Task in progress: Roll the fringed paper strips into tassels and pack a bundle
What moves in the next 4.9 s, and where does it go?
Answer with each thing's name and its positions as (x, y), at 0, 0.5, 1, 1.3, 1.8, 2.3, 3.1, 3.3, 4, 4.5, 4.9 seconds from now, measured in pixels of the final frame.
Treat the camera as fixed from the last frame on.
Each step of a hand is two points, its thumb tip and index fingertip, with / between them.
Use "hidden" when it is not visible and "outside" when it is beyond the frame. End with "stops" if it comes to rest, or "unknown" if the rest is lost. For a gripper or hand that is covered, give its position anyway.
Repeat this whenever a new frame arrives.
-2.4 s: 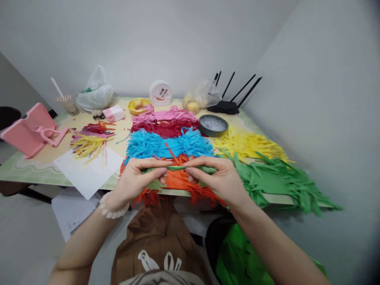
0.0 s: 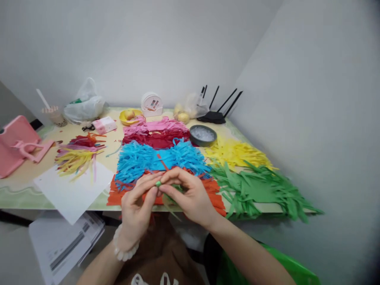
green fringed paper strip: (160, 185) (138, 192) (151, 189) (152, 190) (160, 193) (152, 210) (156, 199) (156, 206) (144, 213) (56, 164) (74, 161)
left hand: (157, 188)/(164, 180) (126, 172)/(128, 180) (147, 173)/(146, 182) (147, 174)/(146, 176) (164, 179)/(164, 180) (157, 193)/(158, 195) (160, 196)/(159, 186) (156, 193)/(157, 195) (131, 197)/(133, 203) (85, 157)/(85, 157) (99, 154)/(97, 158)
right hand: (160, 186)/(159, 187) (201, 124)/(199, 126) (194, 131)/(195, 129) (193, 125)/(193, 126) (169, 177)/(168, 178) (161, 190)/(160, 190) (164, 188)/(164, 187) (159, 192)/(158, 191) (148, 189)/(147, 187) (169, 193)/(167, 192) (179, 203)/(175, 197)

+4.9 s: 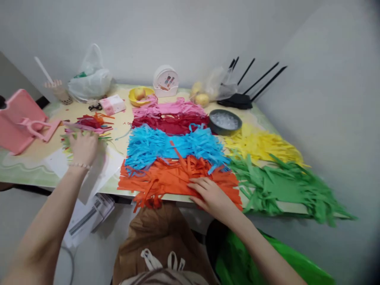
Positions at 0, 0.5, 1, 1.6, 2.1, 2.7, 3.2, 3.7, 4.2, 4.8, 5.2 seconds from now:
orange fringed paper strip: (177, 179) (177, 179) (185, 181) (185, 181) (184, 177) (145, 157) (156, 169) (174, 190) (179, 183) (184, 188) (180, 186)
left hand: (106, 136)/(104, 140) (183, 195)/(181, 190) (180, 192)/(179, 188) (180, 189)/(180, 188) (176, 179)/(178, 182) (101, 148)/(100, 152) unknown
right hand: (192, 193)/(187, 187) (197, 190)/(195, 192) (195, 192)/(195, 192) (196, 191)/(197, 192) (187, 201)/(177, 192) (183, 182)/(180, 166) (202, 191)/(198, 184) (190, 190)/(178, 187) (222, 194)/(196, 197) (223, 189)/(201, 206) (196, 198)/(194, 184)

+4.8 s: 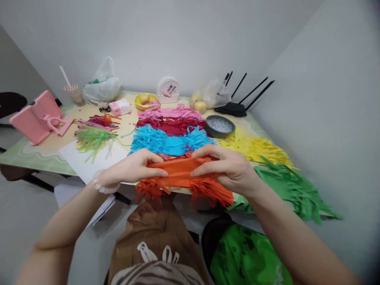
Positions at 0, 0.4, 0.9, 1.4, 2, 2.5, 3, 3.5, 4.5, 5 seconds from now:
orange fringed paper strip: (178, 169) (175, 168) (175, 163) (178, 162) (181, 164) (182, 164) (184, 162) (184, 162) (184, 172) (184, 161)
left hand: (170, 175)/(156, 180) (167, 171)/(154, 173) (162, 161)/(150, 169) (165, 161)/(169, 162) (169, 163)/(161, 165) (171, 162)/(165, 165) (168, 161)/(170, 166) (169, 164)/(171, 163) (176, 172)/(180, 173) (175, 169)/(184, 168)
right hand: (206, 165)/(189, 177) (186, 172)/(186, 165) (190, 161)/(197, 167) (202, 163)/(191, 162) (207, 168)/(201, 174) (199, 164)/(201, 167) (206, 165)/(197, 168) (199, 163)/(195, 163) (200, 178)/(188, 182) (184, 173)/(180, 177)

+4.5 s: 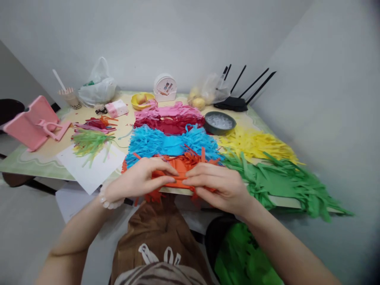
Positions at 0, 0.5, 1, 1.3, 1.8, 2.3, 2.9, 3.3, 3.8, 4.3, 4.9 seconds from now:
orange fringed paper strip: (179, 177) (179, 165) (172, 159) (163, 166) (170, 171) (178, 168) (169, 184) (167, 188) stops
left hand: (171, 178)/(175, 178) (170, 174)/(180, 172) (172, 158)/(178, 150) (152, 147)/(157, 150) (167, 155)/(168, 157) (176, 157)/(179, 156) (168, 172)/(170, 174) (165, 173)/(168, 175) (166, 172)/(168, 174) (167, 173)/(168, 172) (169, 173)/(166, 173)
right hand: (196, 183)/(183, 188) (179, 178)/(176, 182) (179, 157)/(176, 158) (217, 107)/(214, 112) (216, 110)/(218, 110) (183, 155)/(182, 157) (172, 168)/(171, 169) stops

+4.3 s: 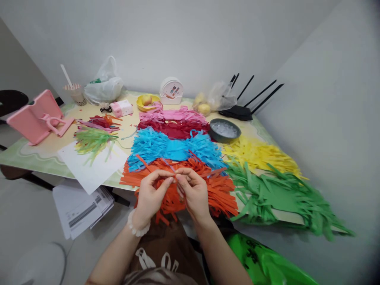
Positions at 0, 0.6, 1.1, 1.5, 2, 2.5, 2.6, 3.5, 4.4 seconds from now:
orange fringed paper strip: (172, 195) (174, 196) (176, 194) (175, 195) (174, 188) (159, 194) (149, 198) (80, 154) (80, 154)
blue fringed paper strip: (176, 150) (176, 150) (176, 150) (176, 150) (176, 150) (176, 150) (176, 150) (181, 148) (169, 144)
left hand: (173, 178)/(174, 178) (176, 179)/(172, 179) (177, 182)/(176, 178) (175, 180)/(174, 178) (170, 180)/(169, 184) (147, 187)/(150, 197) (131, 186)/(134, 197) (177, 157)/(179, 155) (170, 131)/(171, 131)
right hand: (177, 174)/(175, 174) (178, 174)/(176, 175) (179, 175)/(178, 176) (176, 176)/(173, 176) (173, 172)/(169, 174) (154, 176)/(151, 178) (150, 180)/(147, 178) (185, 156)/(181, 156) (166, 151)/(168, 144)

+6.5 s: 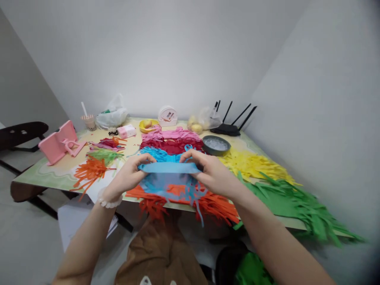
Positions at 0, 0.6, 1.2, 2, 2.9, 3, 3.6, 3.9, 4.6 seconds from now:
blue fringed paper strip: (170, 174) (173, 168) (183, 173) (177, 172) (176, 167) stops
left hand: (151, 169)/(154, 169) (147, 171)/(151, 174) (168, 177)/(160, 179) (165, 169)/(161, 171) (166, 169)/(165, 161) (167, 170)/(166, 167) (163, 168)/(168, 166) (163, 167)/(163, 170) (166, 168)/(165, 170)
right hand: (193, 172)/(182, 166) (211, 172)/(191, 176) (198, 182)/(182, 160) (190, 172)/(192, 176) (189, 169)/(192, 172) (190, 169)/(187, 164) (189, 168)/(185, 168) (189, 170)/(183, 171) (185, 168)/(183, 169)

